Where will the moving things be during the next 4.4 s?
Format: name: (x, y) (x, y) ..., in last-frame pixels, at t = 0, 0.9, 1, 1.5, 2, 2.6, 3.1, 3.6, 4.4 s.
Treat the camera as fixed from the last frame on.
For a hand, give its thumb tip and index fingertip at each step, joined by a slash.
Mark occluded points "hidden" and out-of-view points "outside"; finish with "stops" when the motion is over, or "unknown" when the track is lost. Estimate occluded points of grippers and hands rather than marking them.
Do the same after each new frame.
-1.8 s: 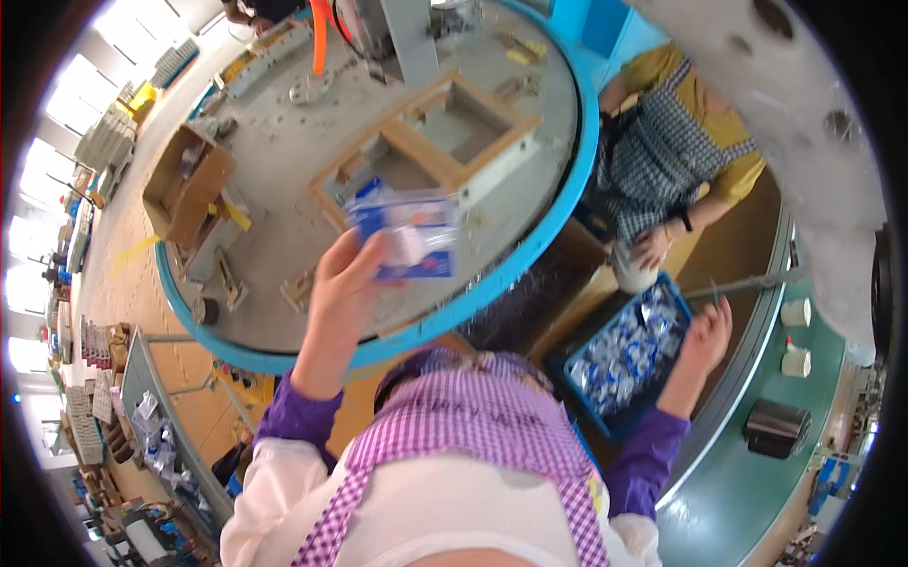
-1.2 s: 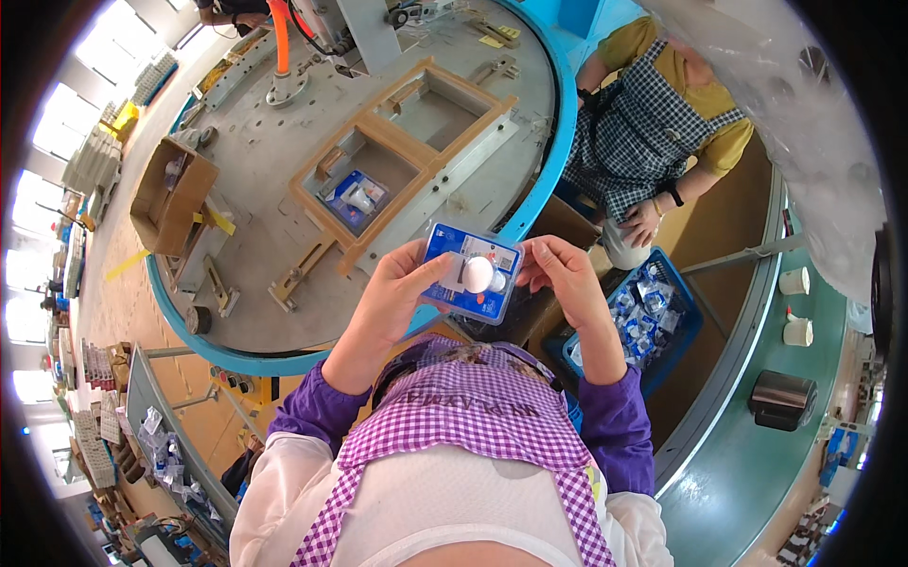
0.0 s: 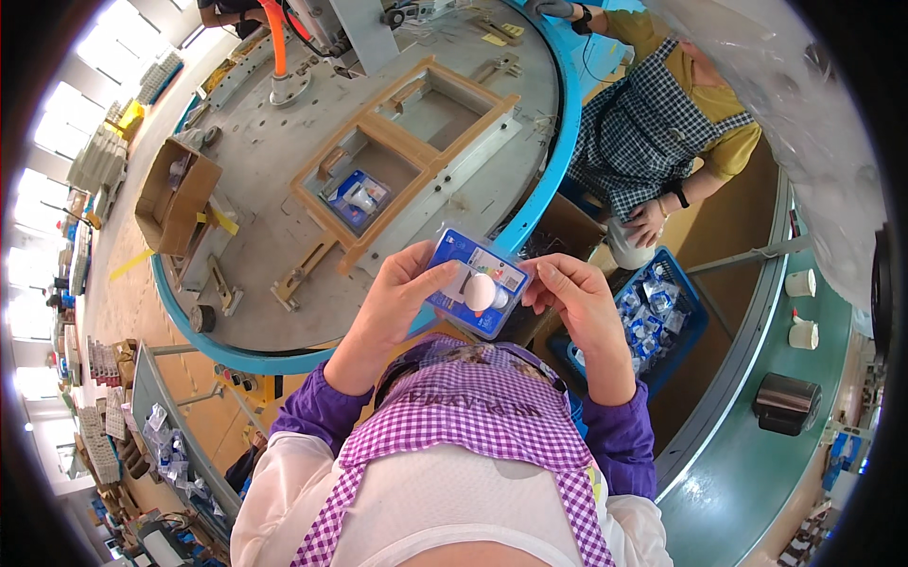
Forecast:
blue blister pack with white item: (474, 283) (476, 274) (474, 280) (531, 288) hidden hidden hidden hidden hidden
left hand: (453, 265)/(463, 258) (455, 271)/(450, 259) (451, 278)/(453, 256) (477, 292)/(481, 272) (480, 287)/(487, 275) (435, 311)/(425, 293) (423, 307)/(416, 302) (421, 305)/(414, 301) (425, 314)/(417, 304)
right hand: (545, 266)/(522, 268) (521, 250)/(515, 248) (520, 257)/(513, 250) (570, 292)/(559, 298) (614, 327)/(610, 325) (478, 224)/(488, 225) (472, 226)/(487, 230) (471, 226)/(486, 228) (565, 85)/(566, 83)

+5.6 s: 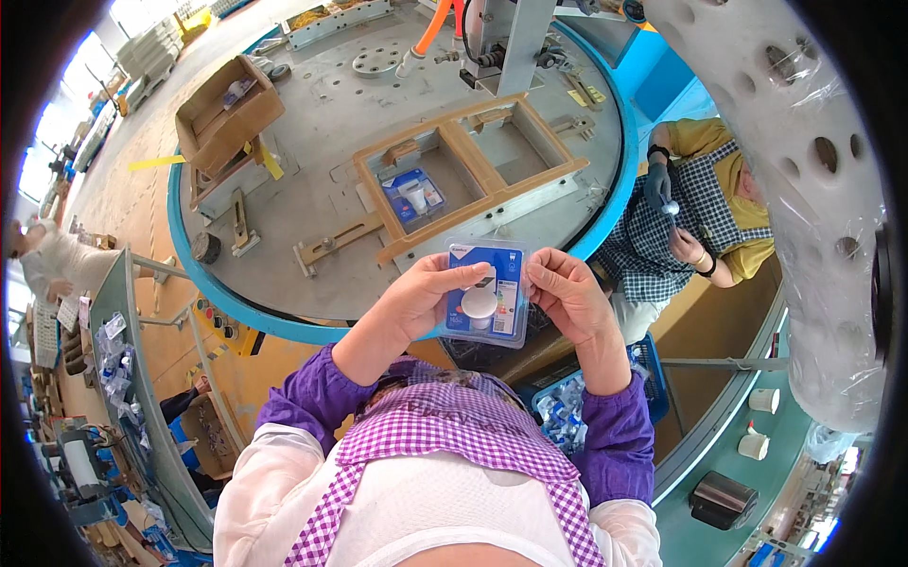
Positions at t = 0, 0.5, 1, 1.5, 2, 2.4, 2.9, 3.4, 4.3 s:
blue blister pack with white item: (485, 293) (474, 290) (464, 284) (470, 303) (481, 323) (492, 356) (508, 342) (521, 392) (527, 300)
left hand: (483, 263)/(489, 261) (467, 256)/(473, 252) (465, 258)/(465, 258) (473, 281)/(476, 277) (489, 321)/(493, 313) (485, 350)/(498, 327) (510, 338)/(513, 321) (513, 381)/(529, 353) (506, 268)/(492, 278)
right hand: (538, 265)/(531, 266) (563, 282)/(558, 291) (515, 296)/(509, 299) (521, 308)/(514, 312) (513, 322)/(516, 323) (519, 318)/(511, 316) (557, 322)/(556, 317) (571, 329)/(567, 325) (535, 328)/(535, 338)

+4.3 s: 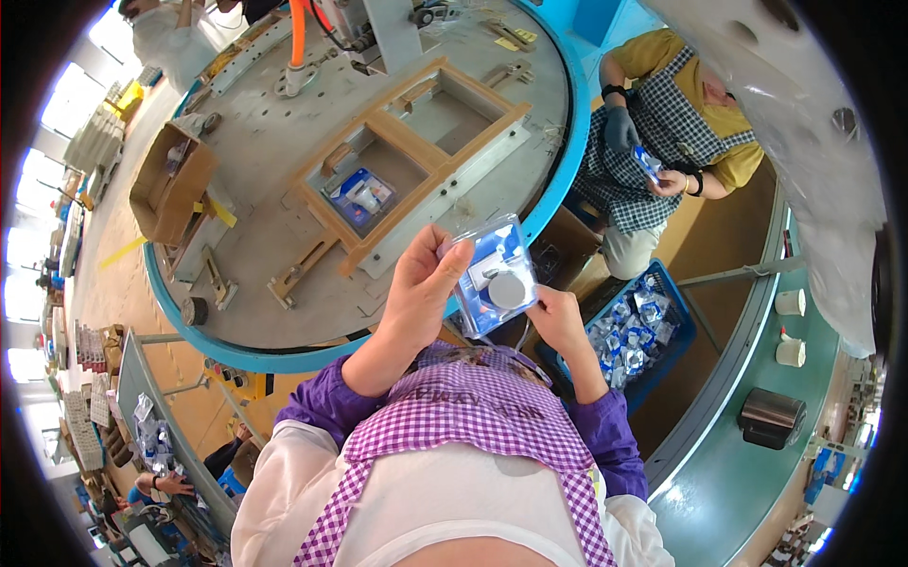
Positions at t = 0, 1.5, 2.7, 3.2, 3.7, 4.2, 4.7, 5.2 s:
blue blister pack with white item: (492, 275) (475, 268) hidden hidden hidden hidden hidden hidden
left hand: (460, 247)/(450, 261) (458, 229)/(447, 238) (531, 292)/(533, 281) (449, 274)/(447, 258) (412, 281)/(386, 237) stops
right hand: (526, 292)/(530, 302) (534, 279)/(515, 295) (616, 355)/(606, 352) (561, 245)/(556, 238) (502, 197)/(500, 200) (495, 201)/(497, 216) (487, 204)/(491, 210) (479, 208)/(485, 212)

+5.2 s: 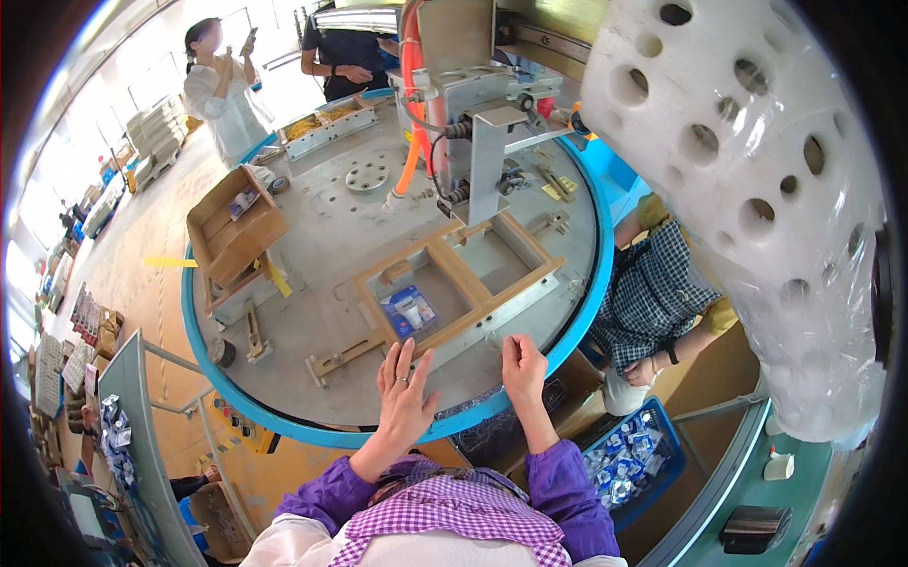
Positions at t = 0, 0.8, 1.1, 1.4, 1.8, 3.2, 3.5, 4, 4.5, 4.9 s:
right hand: (507, 341)/(510, 346) (491, 344)/(498, 347) (494, 347)/(503, 352) (495, 347)/(506, 351) (496, 347)/(507, 352) (481, 350)/(484, 349) (480, 349)/(480, 346) (489, 348)/(496, 351) (498, 351)/(506, 356) (493, 349)/(503, 354)

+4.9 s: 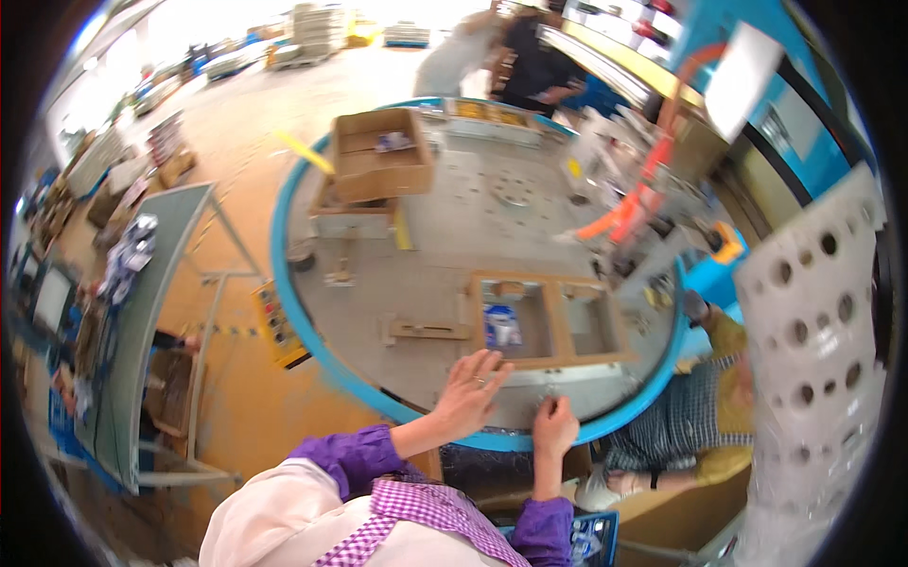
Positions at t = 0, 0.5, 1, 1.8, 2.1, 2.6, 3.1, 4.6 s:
blue blister pack with white item: hidden hidden hidden (663, 375) (663, 375) (653, 394) (585, 434) (546, 450)
left hand: (491, 404)/(509, 366) (491, 402)/(509, 367) (491, 404)/(513, 368) (490, 400)/(512, 367) (492, 398)/(510, 365) (518, 421)/(546, 393) (573, 444)/(581, 433) (545, 454)/(545, 460)
right hand: (549, 399)/(553, 408) (548, 400)/(550, 407) (549, 400)/(552, 411) (567, 402)/(567, 405) (674, 386)/(679, 392) (671, 415)/(665, 424) (630, 454)/(619, 457) (575, 454)/(573, 458)

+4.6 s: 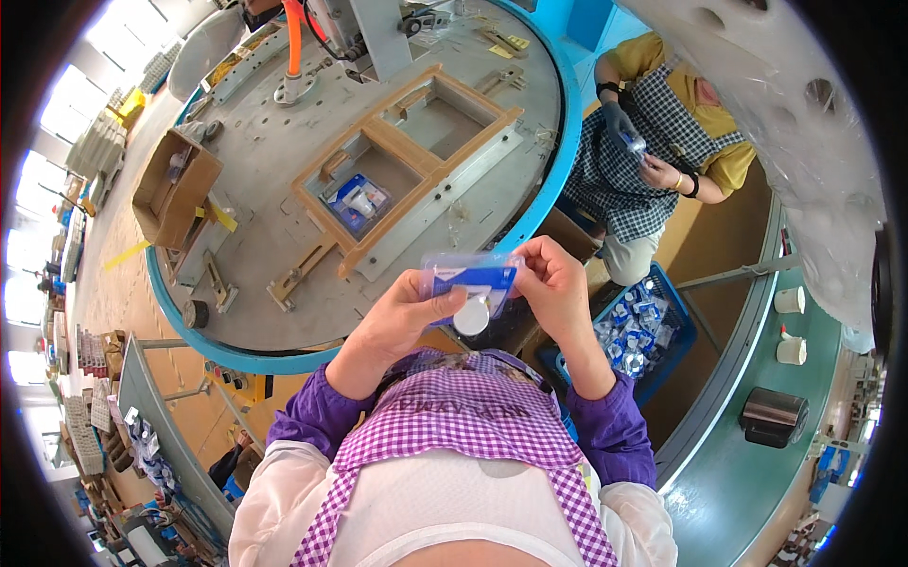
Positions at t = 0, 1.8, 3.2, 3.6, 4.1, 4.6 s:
blue blister pack with white item: (470, 288) (464, 223) (492, 276) (514, 279) (548, 273) (552, 289)
left hand: (463, 297)/(477, 299) (444, 238)/(450, 242) (467, 276)/(469, 262) (459, 237)/(489, 246) (517, 280)/(527, 266) (517, 301)/(522, 277)
right hand: (511, 263)/(515, 268) (622, 260)/(605, 261) (540, 275)/(533, 284) (541, 310)/(540, 310) (559, 312)/(555, 310) (559, 323)/(556, 323)

